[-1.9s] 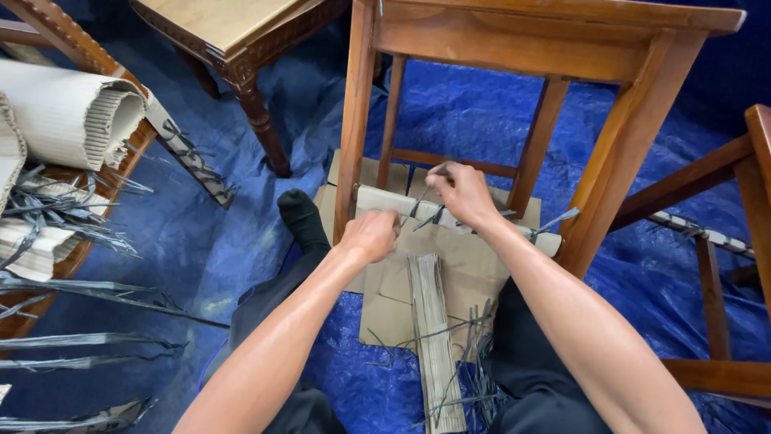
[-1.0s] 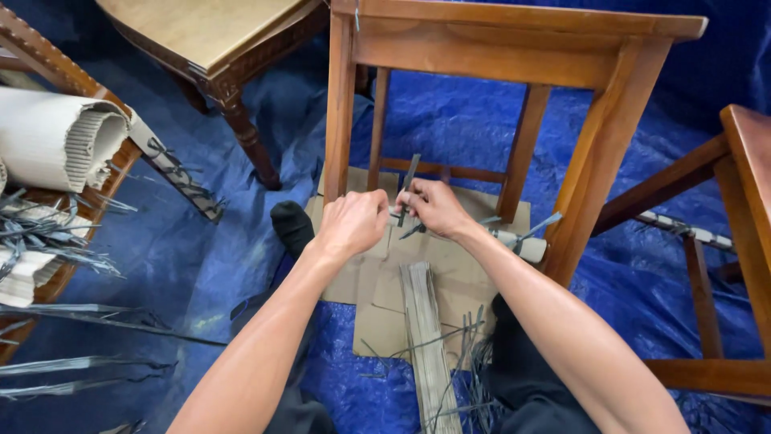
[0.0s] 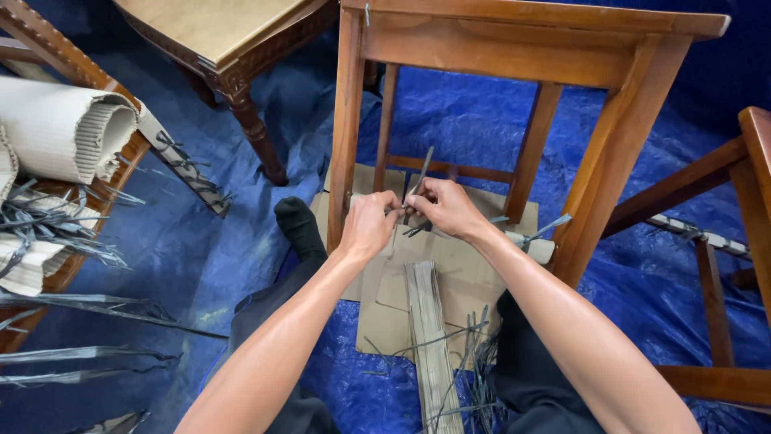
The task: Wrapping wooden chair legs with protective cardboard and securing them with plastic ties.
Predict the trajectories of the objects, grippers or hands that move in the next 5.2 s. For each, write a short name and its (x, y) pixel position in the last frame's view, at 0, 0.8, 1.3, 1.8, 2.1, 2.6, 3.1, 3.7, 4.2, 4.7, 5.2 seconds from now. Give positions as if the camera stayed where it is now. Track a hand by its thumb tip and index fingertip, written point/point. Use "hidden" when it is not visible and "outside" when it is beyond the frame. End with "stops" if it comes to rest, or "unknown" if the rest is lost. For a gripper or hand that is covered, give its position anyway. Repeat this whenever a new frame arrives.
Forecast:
left hand: (400, 211)/(397, 207) (405, 207)/(400, 203) (402, 208)/(400, 205) (404, 219)/(397, 217) (407, 214)/(401, 210) (407, 214)/(399, 203) (403, 227)/(395, 212) (376, 282)/(366, 265) (268, 412)/(260, 416) (311, 371)/(304, 368) (396, 343)/(388, 322)
right hand: (410, 197)/(411, 203) (408, 196)/(414, 193) (414, 206)/(412, 203) (412, 206)/(414, 212) (414, 207)/(411, 214) (406, 200)/(412, 211) (421, 186)/(428, 194) (634, 318)/(646, 297) outside (540, 379)/(543, 379) (473, 344)/(503, 349)

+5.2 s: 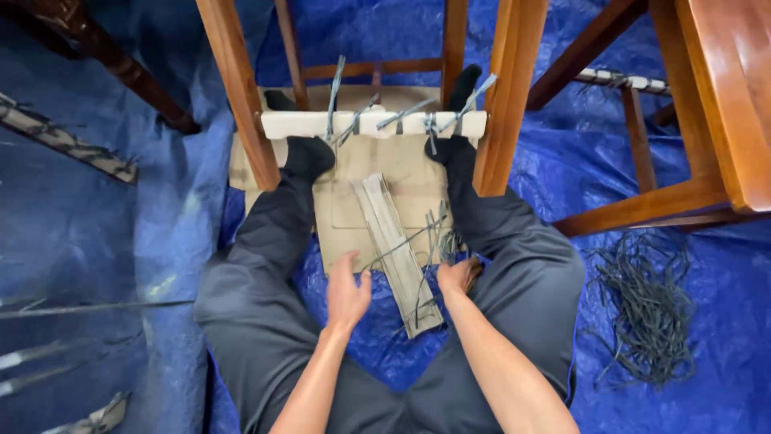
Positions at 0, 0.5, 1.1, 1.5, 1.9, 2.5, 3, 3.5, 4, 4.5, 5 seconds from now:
grey plastic tie strip: (401, 246) (411, 247) (401, 243) (359, 233) (348, 242) (377, 268) (334, 135) (333, 124) (321, 103) (296, 116) (322, 118)
left hand: (364, 272)/(352, 255) (384, 284)/(372, 261) (376, 269)/(376, 270) (338, 258)/(337, 260) (339, 266)/(338, 265) (275, 161)/(272, 164) (294, 100)/(299, 96) (340, 121)/(326, 123) (312, 94)/(311, 99) (300, 106)/(298, 115) (317, 133)/(317, 122)
right hand: (444, 261)/(472, 258) (425, 273)/(460, 262) (422, 275)/(464, 276) (442, 277)/(457, 276) (401, 266)/(411, 241) (381, 224)/(375, 224) (338, 150)/(331, 135) (335, 149)/(331, 148) (318, 170)/(306, 177) (316, 157)/(313, 165) (338, 73)/(335, 87)

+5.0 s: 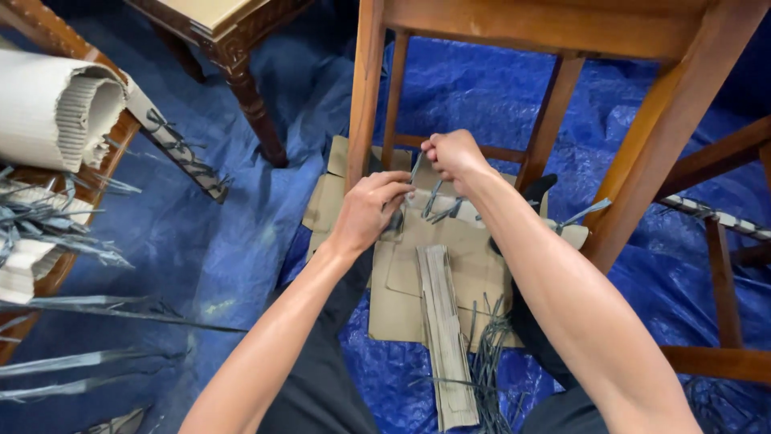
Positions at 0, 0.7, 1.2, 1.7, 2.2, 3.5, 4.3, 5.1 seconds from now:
grey plastic tie strip: (411, 178) (414, 180) (416, 173) (396, 192) (394, 199) (406, 188) (403, 182) (397, 171)
left hand: (407, 196)/(410, 185) (413, 185)/(408, 182) (415, 177)/(408, 179) (392, 198)/(392, 200) (393, 207)/(393, 210) (408, 224)/(404, 210) (377, 212)/(376, 212) (394, 155)/(388, 152)
right hand: (431, 136)/(425, 149) (445, 122)/(435, 129) (405, 221)/(427, 211) (363, 220)/(365, 214) (385, 243)/(389, 239) (410, 165)/(416, 169) (403, 166)/(405, 172) (399, 176)/(396, 179)

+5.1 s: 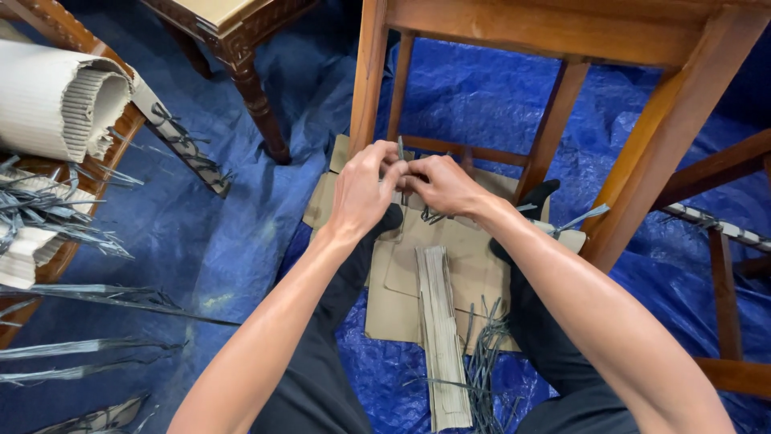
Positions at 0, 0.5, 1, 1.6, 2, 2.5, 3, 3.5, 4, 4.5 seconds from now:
grey plastic tie strip: (402, 175) (407, 175) (406, 176) (406, 178) (406, 176) (405, 191) stops
left hand: (400, 159)/(394, 156) (395, 181)/(389, 183) (393, 179)/(389, 173) (395, 177)/(393, 172) (407, 200)/(387, 169) (395, 188)/(390, 172) (396, 197)/(396, 200) (401, 216)/(396, 219) (395, 228)/(391, 230) (404, 177)/(397, 178)
right hand: (403, 180)/(401, 183) (404, 171)/(409, 185) (403, 172)/(409, 187) (403, 173)/(408, 186) (406, 175)/(409, 188) (413, 189)/(413, 182) (422, 168)/(419, 162) (406, 179)/(411, 182) (410, 177)/(416, 175) (405, 184)/(405, 187)

